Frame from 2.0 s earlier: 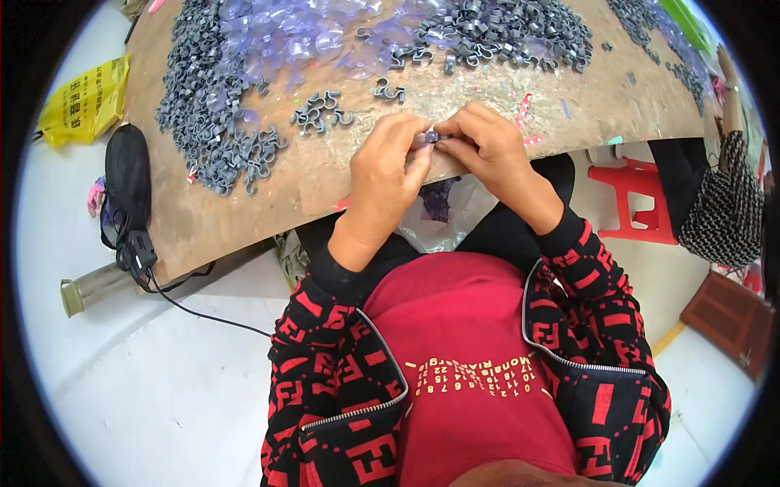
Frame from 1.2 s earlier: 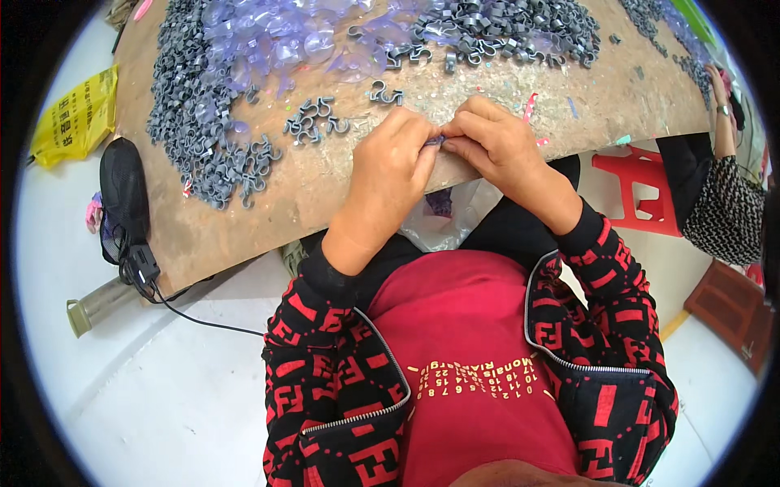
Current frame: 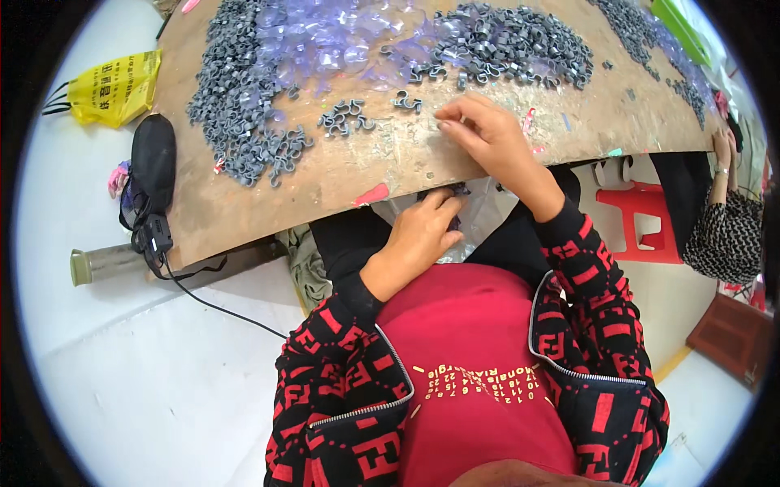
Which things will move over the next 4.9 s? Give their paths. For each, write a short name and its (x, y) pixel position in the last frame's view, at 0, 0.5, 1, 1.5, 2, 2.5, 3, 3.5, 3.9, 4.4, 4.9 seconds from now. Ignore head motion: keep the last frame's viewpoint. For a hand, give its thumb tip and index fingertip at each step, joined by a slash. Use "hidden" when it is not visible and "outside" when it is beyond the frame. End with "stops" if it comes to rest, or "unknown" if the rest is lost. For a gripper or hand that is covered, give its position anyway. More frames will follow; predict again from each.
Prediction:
translucent purple suction cup: hidden hidden (411, 114) (445, 114) (438, 124) (448, 132) (456, 135) (451, 131) (454, 140) (457, 133) (461, 134)
gray plastic clip: (414, 105) (436, 113) (456, 118) (475, 115) (481, 117) (470, 127) stops
left hand: (462, 232)/(464, 199) (380, 88)/(370, 78) (401, 115)/(396, 123) (429, 112)/(435, 115) (429, 119)/(435, 106) (448, 133)/(448, 129) (445, 138)/(445, 123) (440, 132)/(448, 128) (454, 142)/(455, 125) (450, 141)/(454, 132) (452, 143)/(454, 134)
right hand: (446, 125)/(443, 113) (438, 119)/(445, 105) (458, 121)/(447, 103) (479, 126)/(472, 105) (480, 129)/(469, 100) (472, 139)/(466, 117) (477, 140)/(472, 119) stops

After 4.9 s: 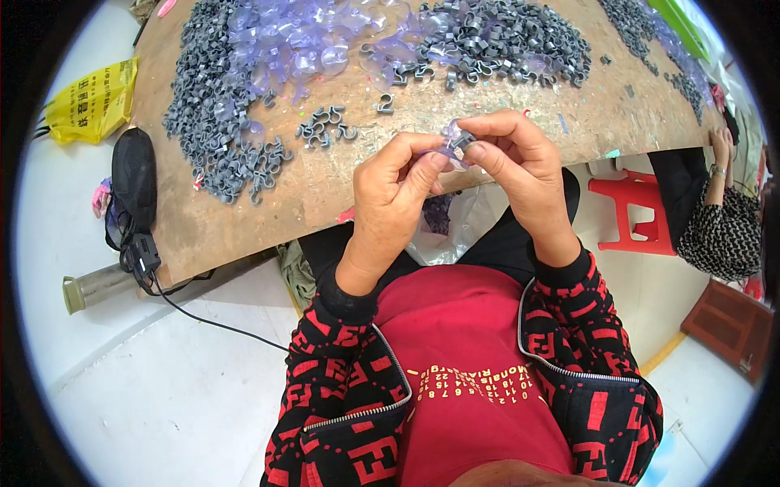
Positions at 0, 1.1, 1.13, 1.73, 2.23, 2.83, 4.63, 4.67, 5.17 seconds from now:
translucent purple suction cup: (450, 146) (406, 152) (403, 153) (410, 153) (415, 151) (408, 153) hidden hidden hidden
gray plastic clip: (462, 141) (418, 138) (415, 142) (420, 151) (423, 151) (415, 151) hidden hidden hidden
translucent purple suction cup: hidden (455, 130) (455, 130) hidden hidden hidden (448, 149) (440, 169) (358, 181)
left hand: (440, 156)/(442, 144) (397, 155)/(405, 144) (392, 155)/(401, 144) (408, 167)/(407, 135) (407, 158)/(406, 138) (408, 162)/(408, 146) (414, 168)/(421, 150) (402, 160)/(414, 144) (351, 179)/(350, 163)
right hand: (472, 151)/(463, 125) (459, 171)/(447, 158) (454, 170)/(443, 157) (430, 154)/(426, 139) (435, 160)/(434, 146) (430, 155)/(425, 138) (477, 126)/(470, 118) (471, 139)/(463, 131) (398, 112)/(379, 101)

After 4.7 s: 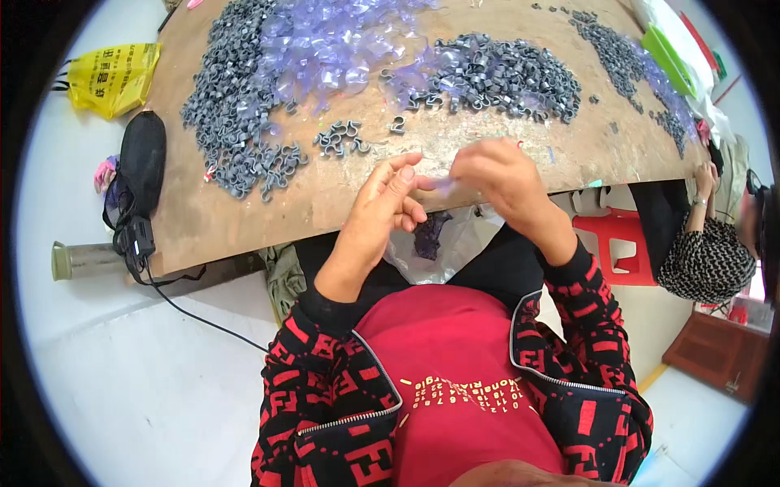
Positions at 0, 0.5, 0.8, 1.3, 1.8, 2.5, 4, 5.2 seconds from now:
translucent purple suction cup: (444, 185) (371, 188) (381, 175) (426, 175) (432, 181) (435, 189) (432, 177) (431, 172)
gray plastic clip: (397, 125) (395, 125) (430, 135) (451, 169) (462, 163) (454, 181) (439, 174) (443, 170)
left hand: (412, 173)/(421, 162) (364, 186)/(363, 172) (371, 175)/(377, 154) (419, 180)/(421, 166) (431, 185)/(435, 175) (431, 191)/(440, 186) (427, 194)/(430, 160) (420, 179)/(431, 163)
right hand: (473, 161)/(467, 153) (407, 134)/(392, 123) (432, 139)/(423, 125) (457, 183)/(453, 157) (467, 175)/(461, 151) (463, 187)/(453, 166) (450, 184)/(447, 170) (445, 178)/(447, 165)

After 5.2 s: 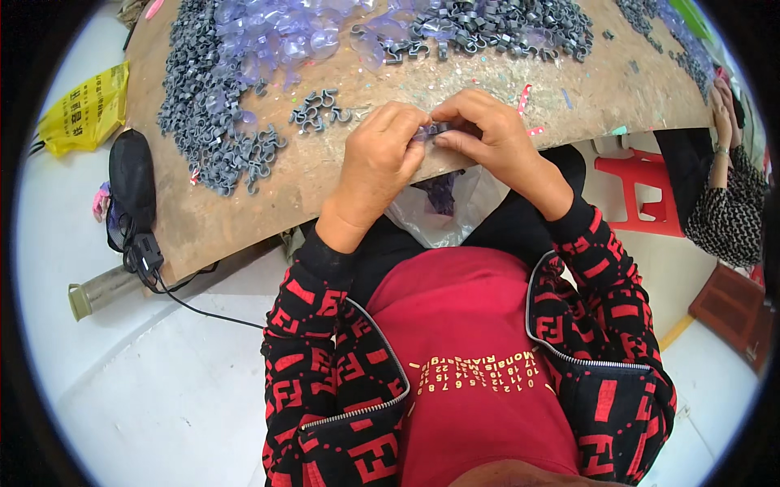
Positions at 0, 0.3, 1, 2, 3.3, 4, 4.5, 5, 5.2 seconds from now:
translucent purple suction cup: hidden hidden hidden hidden (398, 111) (446, 129) (437, 122) (449, 133) (449, 132)
gray plastic clip: hidden hidden hidden hidden (469, 91) (469, 115) (464, 111) (460, 115) (463, 118)
left hand: (414, 140)/(423, 122) (422, 144)/(424, 114) (426, 136)/(420, 124) (424, 146)/(429, 131) (404, 118)/(395, 122) (445, 133)/(444, 109) (426, 122)/(428, 120) (447, 133)/(448, 121) (439, 131)/(438, 128)
right hand: (443, 135)/(442, 121) (440, 132)/(441, 120) (446, 131)/(447, 120) (462, 112)/(459, 103) (476, 94)/(470, 76) (474, 132)/(472, 108) (469, 120)/(470, 102) (466, 127)/(457, 94) (468, 127)/(460, 98)

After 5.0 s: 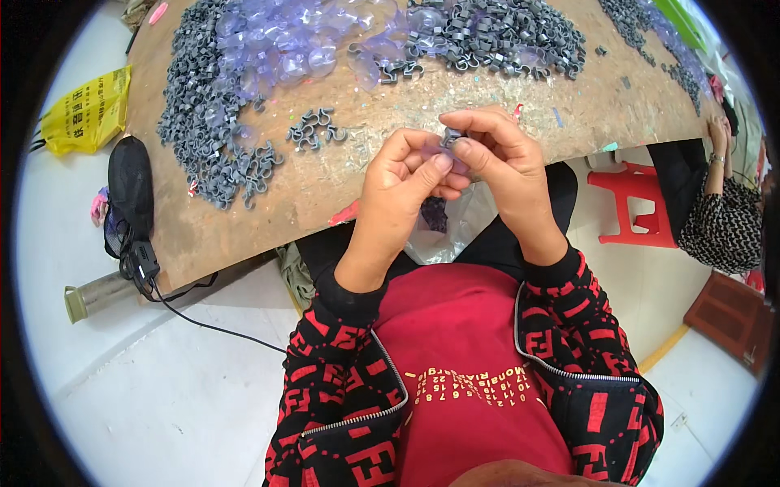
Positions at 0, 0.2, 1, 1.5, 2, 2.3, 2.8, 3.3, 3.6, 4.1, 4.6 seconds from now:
translucent purple suction cup: (441, 155) (441, 153) (432, 152) (441, 157) (439, 166) (413, 151) (414, 154) (412, 154) (417, 157) (413, 158) (420, 158)
gray plastic clip: (452, 138) (454, 140) (469, 134) (456, 154) (435, 145) (423, 140) (423, 151) (421, 152) (423, 154) (422, 157) hidden
left hand: (439, 154)/(441, 143) (431, 152)/(431, 150) (422, 150)/(436, 146) (431, 160)/(434, 155) (433, 163)/(441, 168) (403, 143)/(405, 140) (414, 170)/(410, 138) (409, 158)/(408, 144) (413, 163)/(407, 152) (414, 168)/(411, 152) (414, 169)/(409, 159)
right hand: (457, 149)/(449, 116) (459, 149)/(452, 120) (476, 142)/(472, 121) (461, 160)/(455, 139) (465, 169)/(455, 162) (442, 166)/(432, 137) (432, 157)/(426, 139) (433, 159)/(434, 144) (432, 160)/(439, 150) (436, 156)/(433, 143) (433, 154)/(433, 145)

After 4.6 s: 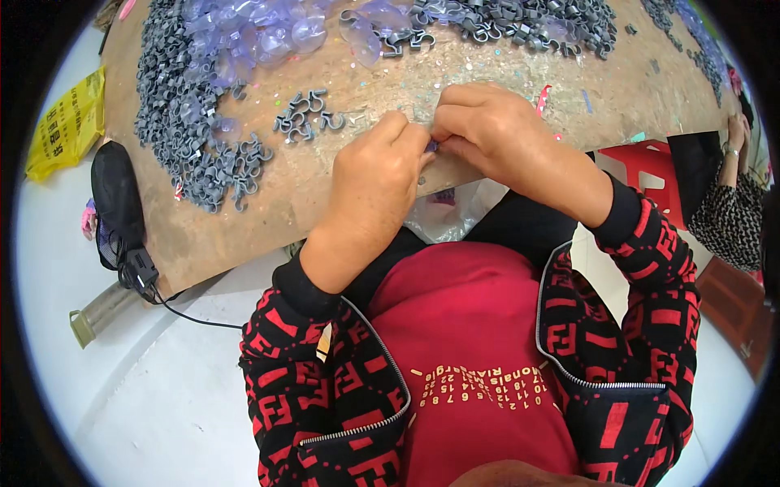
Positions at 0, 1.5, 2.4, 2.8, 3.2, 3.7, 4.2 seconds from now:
translucent purple suction cup: hidden hidden hidden hidden hidden (430, 131) (473, 152)
gray plastic clip: hidden hidden hidden hidden (469, 89) (497, 97) (490, 128)
small bunch of gray plastic clips: hidden (403, 46) (428, 82) stops
left hand: (424, 157)/(419, 149) (445, 224)/(441, 196) (249, 70)/(239, 52) (312, 85)/(300, 66) (369, 61)/(356, 53) (408, 130)/(416, 126) (459, 156)/(452, 133)
right hand: (447, 140)/(446, 131) (423, 42)/(422, 29) (466, 94)/(462, 82) (468, 104)/(459, 84) (472, 93)/(466, 72) (497, 108)/(483, 71) (502, 136)/(483, 107)

